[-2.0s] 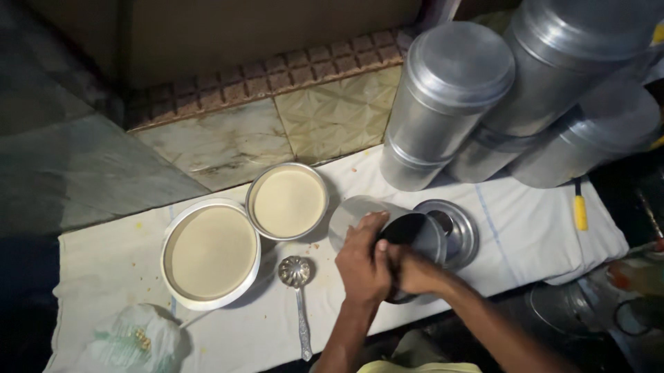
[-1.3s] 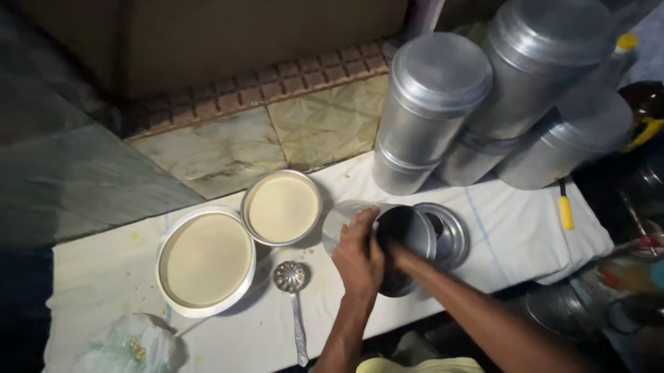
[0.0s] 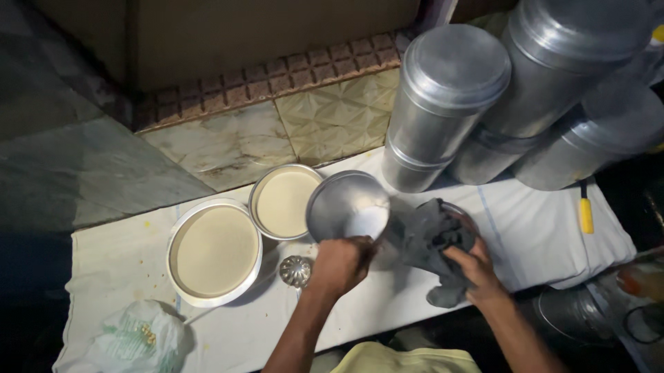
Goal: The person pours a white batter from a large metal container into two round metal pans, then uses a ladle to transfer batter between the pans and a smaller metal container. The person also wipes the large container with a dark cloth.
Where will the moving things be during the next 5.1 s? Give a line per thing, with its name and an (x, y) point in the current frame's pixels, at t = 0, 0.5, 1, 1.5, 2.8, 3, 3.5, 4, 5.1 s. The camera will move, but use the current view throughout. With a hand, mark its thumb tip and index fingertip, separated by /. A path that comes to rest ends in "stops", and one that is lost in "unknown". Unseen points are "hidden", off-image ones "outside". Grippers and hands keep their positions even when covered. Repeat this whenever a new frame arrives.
open aluminium canister: (355, 216) (326, 233) (338, 242) (321, 227) (354, 198) (354, 206) (376, 196) (373, 197) (358, 190)
dark cloth: (436, 249) (337, 219) (345, 234) (385, 232) (369, 280) (370, 296) (371, 305) (374, 303) (366, 288)
left hand: (379, 247)/(366, 249) (306, 242)/(320, 251) (296, 254)/(310, 263) (265, 245)/(283, 244) (348, 221)/(336, 212) (385, 242)/(371, 217) (391, 243)/(396, 227) (386, 240)/(388, 218) (352, 229)/(349, 211)
right hand: (445, 250)/(445, 220) (346, 222)/(344, 189) (345, 206)/(342, 185) (388, 216)/(389, 191) (375, 273)/(376, 250) (370, 287)/(371, 261) (372, 295)/(375, 271) (369, 306)/(377, 286) (371, 272)/(377, 255)

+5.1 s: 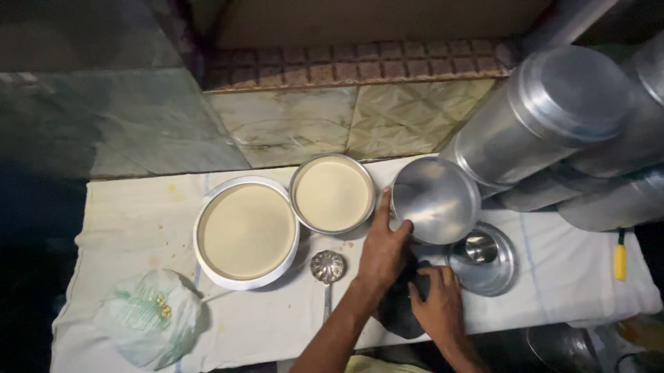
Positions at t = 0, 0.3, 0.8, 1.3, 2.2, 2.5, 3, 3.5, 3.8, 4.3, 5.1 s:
open aluminium canister: (431, 204) (418, 197) stops
dark cloth: (405, 303) (399, 300) (406, 295) (517, 302) (426, 260) (426, 271) (435, 255) (433, 311) (425, 274) (394, 285) (405, 286)
small steel cup: (479, 248) (479, 248) (479, 248) (467, 251) (425, 258) (407, 261) (397, 264) (408, 282) (370, 257) (381, 305) (369, 261)
left hand: (407, 240)/(410, 222) (388, 255)/(395, 214) (387, 293)/(384, 268) (481, 261)/(480, 244) (408, 250)/(418, 245) (391, 248)/(418, 241) (405, 272)/(407, 245) (414, 313)/(418, 274) (386, 279)/(377, 242) (371, 320)/(387, 281) (370, 275)/(357, 248)
right hand: (411, 286)/(422, 270) (416, 275)/(425, 264) (416, 300)/(415, 271) (559, 310)/(563, 288) (431, 300)/(439, 277) (446, 264)/(453, 239) (451, 260)/(453, 227) (420, 312)/(405, 281) (431, 273)/(418, 252) (416, 305)/(396, 262) (419, 302)/(414, 262)

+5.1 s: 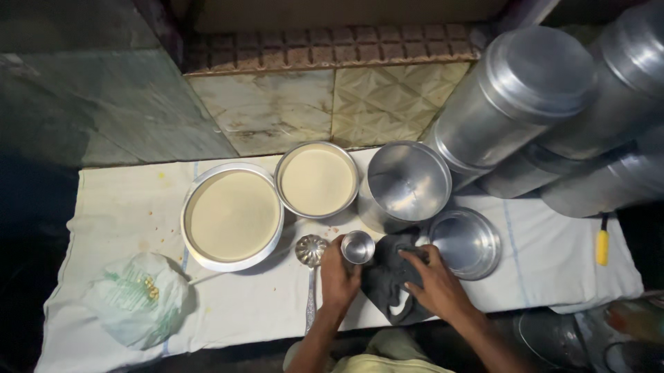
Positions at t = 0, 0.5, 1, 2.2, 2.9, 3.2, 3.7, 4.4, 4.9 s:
dark cloth: (394, 275) (383, 282) (409, 274) stops
left hand: (358, 262)/(345, 236) (306, 270)/(285, 254) (226, 244)/(198, 233) (226, 247)/(206, 237) (227, 245)/(205, 235) (223, 245)/(205, 236) (223, 246)/(203, 236) (222, 246)/(201, 236) (217, 244)/(196, 233)
right hand: (406, 288)/(401, 249) (364, 260)/(367, 242) (243, 225)/(227, 197) (234, 243)/(209, 215) (246, 218)/(218, 184) (248, 230)/(220, 198) (242, 233)/(217, 198) (256, 200)/(238, 179) (315, 182)/(304, 156)

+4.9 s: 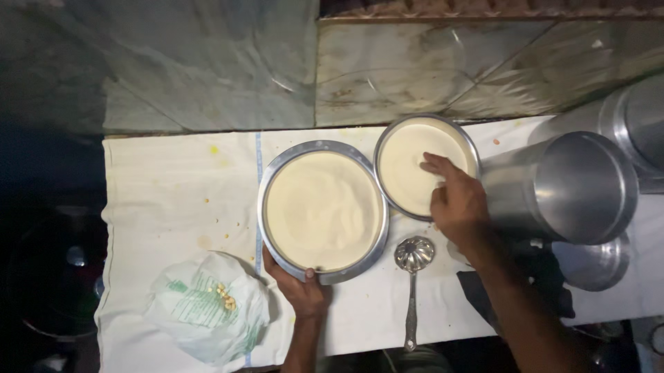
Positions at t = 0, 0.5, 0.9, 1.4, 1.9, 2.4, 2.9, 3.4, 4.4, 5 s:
fluted steel ladle: (413, 280) (413, 280) (410, 284) (428, 293) (491, 272) (577, 206) (584, 193) (556, 225) outside (657, 202)
smaller round steel pan of pale flour: (425, 167) (425, 167) (425, 167) (425, 167) (417, 176) (443, 174) (518, 204) (549, 221) (626, 191) (568, 191)
left hand: (311, 266)/(266, 242) (312, 266)/(267, 244) (308, 268)/(274, 267) (407, 265)/(396, 257) (382, 198)/(374, 187) (406, 199)/(391, 188) (457, 231)/(429, 205) (481, 243)/(451, 216) (545, 214)/(508, 191) (498, 217)/(465, 188)
right hand: (441, 190)/(428, 154) (435, 194)/(432, 176) (401, 301)/(423, 309) (438, 318)/(444, 323) (529, 321)/(515, 297) (608, 243)/(597, 223) (617, 250)/(596, 210) (569, 235)/(542, 223) outside outside/(659, 212)

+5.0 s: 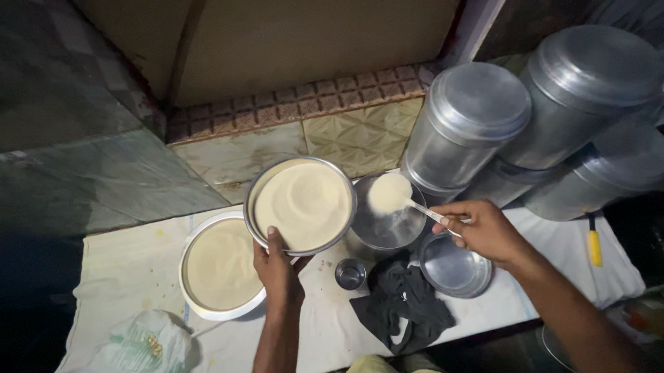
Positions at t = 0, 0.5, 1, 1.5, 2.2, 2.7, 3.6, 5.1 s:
fluted steel ladle: (411, 204) (411, 195) (412, 179) (353, 186) (341, 222) (352, 204) (408, 206) (337, 225)
smaller round steel pan of pale flour: (301, 205) (292, 215) (291, 216) (300, 217) (298, 219) (310, 210) (287, 216) (295, 213)
left hand: (271, 229)/(270, 218) (265, 239)/(261, 227) (266, 240)/(261, 228) (272, 241)/(272, 232) (270, 244)/(274, 234) (277, 234)/(284, 226) (259, 240)/(258, 227) (264, 236)/(271, 228)
right hand: (441, 222)/(430, 211) (440, 217)/(431, 201) (449, 212)/(436, 190) (406, 214)/(384, 198) (366, 232)/(355, 227) (388, 219)/(373, 210) (437, 223)/(428, 209) (359, 230)/(348, 227)

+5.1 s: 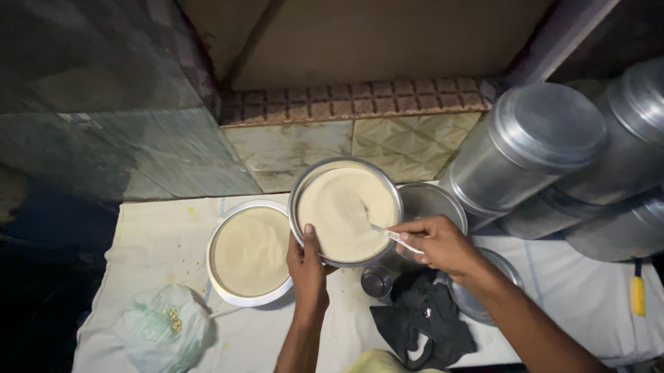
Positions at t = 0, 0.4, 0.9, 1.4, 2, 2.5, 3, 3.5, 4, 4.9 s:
fluted steel ladle: (379, 229) (385, 216) (414, 201) (455, 217) (467, 197) (405, 197) (377, 243) (398, 224) (454, 205) (474, 188)
smaller round steel pan of pale flour: (345, 211) (351, 209) (356, 198) (344, 199) (338, 205) (353, 212) (356, 222) (359, 218) (355, 203) (342, 204)
left hand: (307, 228)/(312, 220) (314, 224)/(316, 217) (318, 212)/(325, 209) (309, 215)/(309, 208) (304, 221)/(306, 211) (315, 226)/(325, 224) (318, 236)/(325, 231) (320, 233)/(321, 223) (317, 219)/(319, 211) (307, 220)/(307, 212)
right hand: (401, 238)/(389, 233) (421, 233)/(406, 223) (460, 223)/(445, 212) (492, 241)/(479, 227) (502, 237)/(495, 218) (457, 229)/(434, 210) (407, 253)/(393, 249) (440, 243)/(423, 232) (497, 234)/(480, 220) (516, 234)/(505, 209)

